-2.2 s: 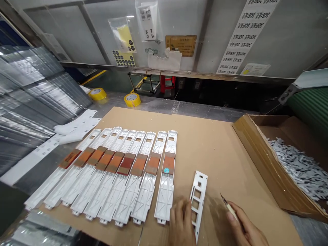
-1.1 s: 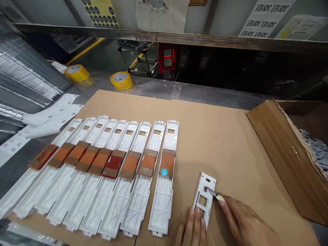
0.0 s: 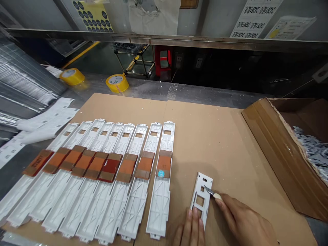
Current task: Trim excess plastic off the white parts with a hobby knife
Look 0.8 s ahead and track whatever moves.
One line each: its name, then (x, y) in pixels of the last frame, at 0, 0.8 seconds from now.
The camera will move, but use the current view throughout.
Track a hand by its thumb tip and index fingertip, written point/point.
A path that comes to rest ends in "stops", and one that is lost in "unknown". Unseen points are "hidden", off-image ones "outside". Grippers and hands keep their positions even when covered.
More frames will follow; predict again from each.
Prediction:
hobby knife: (214, 194) (213, 204)
right hand: (219, 202)/(216, 200) (216, 205)/(209, 184)

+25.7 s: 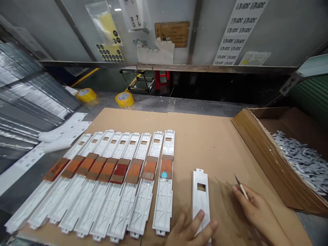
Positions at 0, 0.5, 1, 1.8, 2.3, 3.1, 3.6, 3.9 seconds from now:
hobby knife: (242, 189) (235, 201) (226, 215) (208, 205) stops
white plastic part with one square hole: (201, 207) outside (202, 212) (203, 210) stops
left hand: (217, 245)/(220, 241) outside (205, 241)/(198, 211) (204, 240)/(197, 212) (203, 239)/(197, 213) (205, 241)/(197, 214) (201, 241)/(197, 214) (200, 241)/(197, 214)

